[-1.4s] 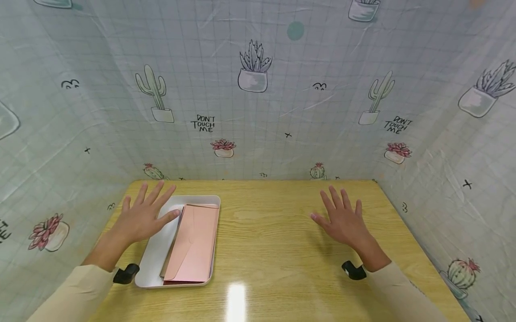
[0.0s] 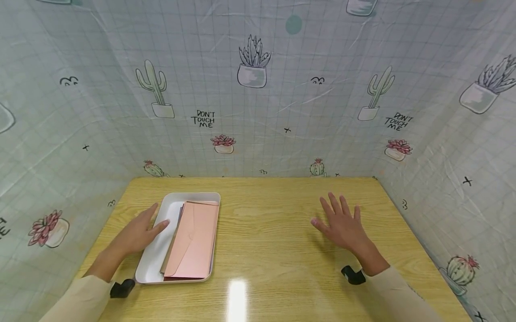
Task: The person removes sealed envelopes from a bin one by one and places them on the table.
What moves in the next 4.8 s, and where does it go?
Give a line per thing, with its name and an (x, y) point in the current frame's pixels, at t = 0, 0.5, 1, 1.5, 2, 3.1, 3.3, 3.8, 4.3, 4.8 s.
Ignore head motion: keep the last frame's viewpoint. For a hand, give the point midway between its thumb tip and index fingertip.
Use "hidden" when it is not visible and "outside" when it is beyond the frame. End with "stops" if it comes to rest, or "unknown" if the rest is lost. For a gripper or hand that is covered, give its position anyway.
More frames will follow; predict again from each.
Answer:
white plastic tray: (179, 237) (180, 237) (209, 233) (212, 233) (227, 233) stops
left hand: (161, 213) (154, 225) (163, 228) (165, 215) (175, 236) (188, 232) stops

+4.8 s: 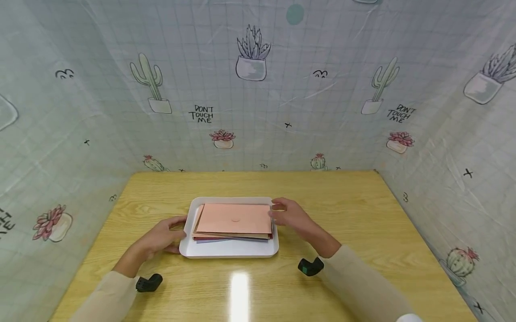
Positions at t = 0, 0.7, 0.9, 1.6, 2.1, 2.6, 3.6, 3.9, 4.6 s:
pink envelope: (235, 218) (235, 218) (227, 219) (227, 216) (220, 218) (223, 215) (235, 214) (239, 211) (256, 202)
right hand: (268, 207) (265, 212) (263, 214) (260, 216) (258, 215) (257, 215) (259, 206) (264, 203) (280, 193)

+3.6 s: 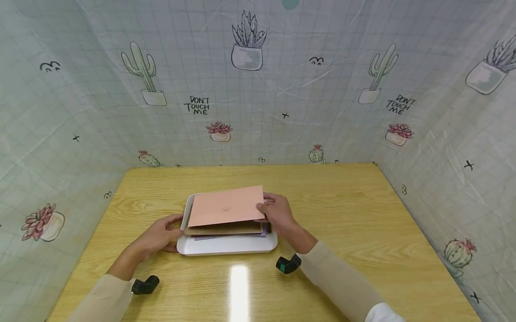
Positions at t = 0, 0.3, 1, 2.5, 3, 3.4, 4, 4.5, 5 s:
pink envelope: (227, 206) (231, 202) (246, 191) (274, 181) (283, 179) (291, 178) (304, 175) (315, 174) (328, 174)
right hand: (256, 199) (262, 197) (278, 187) (303, 178) (312, 176) (320, 174) (333, 173) (344, 171) (356, 172)

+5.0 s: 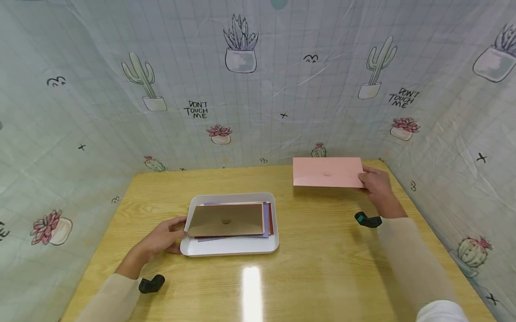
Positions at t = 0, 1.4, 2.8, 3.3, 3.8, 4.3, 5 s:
pink envelope: (328, 173) (348, 166) hidden (351, 171) stops
right hand: (359, 170) (381, 165) unknown

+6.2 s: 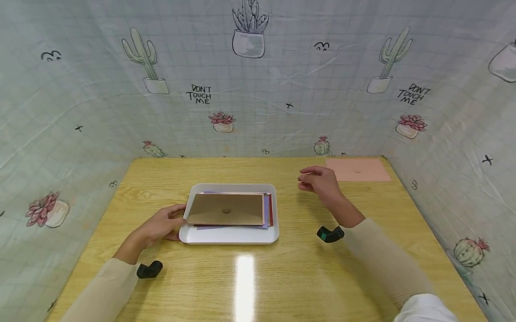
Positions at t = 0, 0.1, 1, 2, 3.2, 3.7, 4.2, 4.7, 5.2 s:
gold envelope: (227, 209) (227, 209) (227, 209) (226, 209) (225, 207) (225, 207) (231, 200) (249, 189) (258, 185)
right hand: (300, 174) (297, 176) (268, 197) (261, 205) (259, 204) (256, 199) (265, 193) (282, 185) (291, 180)

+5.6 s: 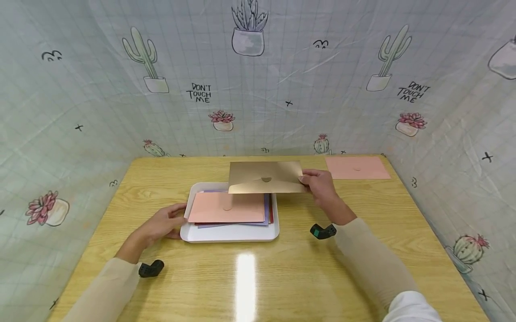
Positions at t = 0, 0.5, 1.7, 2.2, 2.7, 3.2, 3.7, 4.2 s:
gold envelope: (266, 177) (272, 173) (287, 168) (293, 166) stops
right hand: (299, 174) (304, 171) (318, 168) (322, 167) stops

